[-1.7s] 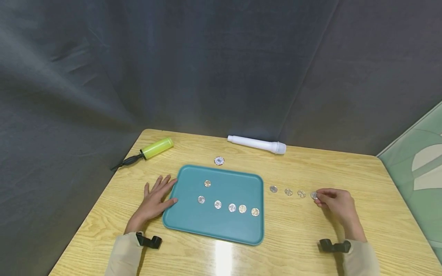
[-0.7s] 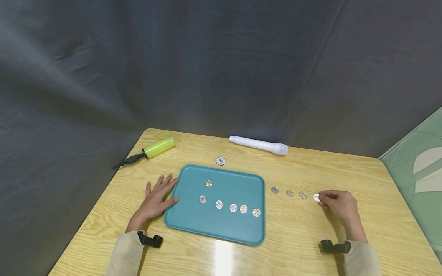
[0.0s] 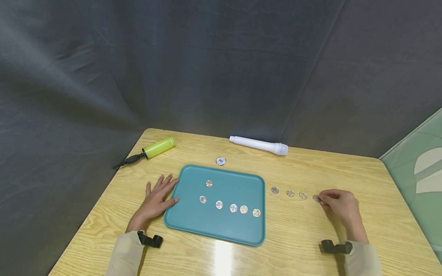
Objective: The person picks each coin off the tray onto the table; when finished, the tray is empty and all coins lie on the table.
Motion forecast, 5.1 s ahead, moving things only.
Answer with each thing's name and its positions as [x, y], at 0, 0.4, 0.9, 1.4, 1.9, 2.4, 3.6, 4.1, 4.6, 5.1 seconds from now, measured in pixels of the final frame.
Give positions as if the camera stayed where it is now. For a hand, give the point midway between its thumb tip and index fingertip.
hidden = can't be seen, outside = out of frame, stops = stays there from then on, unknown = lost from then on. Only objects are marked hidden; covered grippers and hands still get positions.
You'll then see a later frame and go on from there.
right hand: [326, 197] [324, 191] [301, 181] [274, 178] [247, 178] [231, 180] [212, 182] [211, 181] [212, 184] [216, 183]

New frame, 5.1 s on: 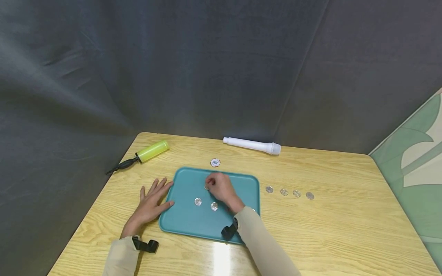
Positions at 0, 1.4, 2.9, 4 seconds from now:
gold coin: [207, 186] [228, 184] [265, 184] [293, 185]
right hand: [211, 184] [233, 182] [273, 182] [301, 184]

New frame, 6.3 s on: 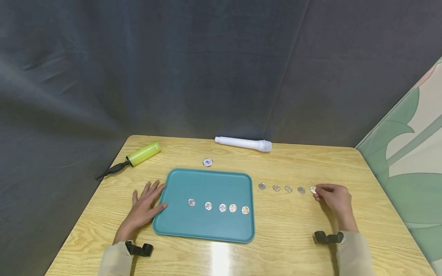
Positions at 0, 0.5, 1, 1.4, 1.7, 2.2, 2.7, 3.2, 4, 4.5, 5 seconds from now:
right hand: [321, 189] [321, 190] [316, 184] [293, 182] [277, 188] [257, 202] [248, 208] stops

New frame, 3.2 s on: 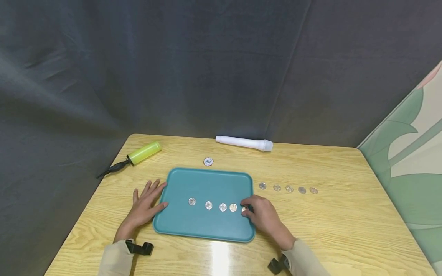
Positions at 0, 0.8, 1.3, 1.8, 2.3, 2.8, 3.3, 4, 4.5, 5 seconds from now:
gold coin: [244, 209] [244, 210] [245, 210] [246, 210] [246, 210] [246, 209] [246, 208] [251, 207] [258, 203] [265, 204]
right hand: [247, 210] [246, 211] [246, 212] [247, 209] [249, 209] [248, 210] [249, 212] [255, 205] [264, 201] [272, 201]

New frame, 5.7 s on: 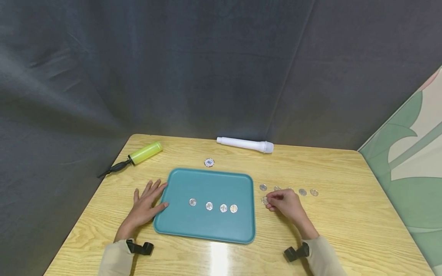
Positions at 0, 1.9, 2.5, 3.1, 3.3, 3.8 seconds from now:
right hand: [272, 199] [259, 193] [241, 201] [235, 208] stops

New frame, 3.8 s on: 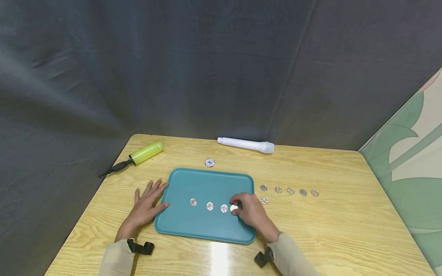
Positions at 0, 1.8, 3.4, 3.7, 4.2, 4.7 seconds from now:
gold coin: [233, 208] [237, 206] [269, 200] [274, 200] [279, 201] [279, 202]
right hand: [235, 209] [243, 204] [276, 198] [282, 198] [287, 200] [287, 202]

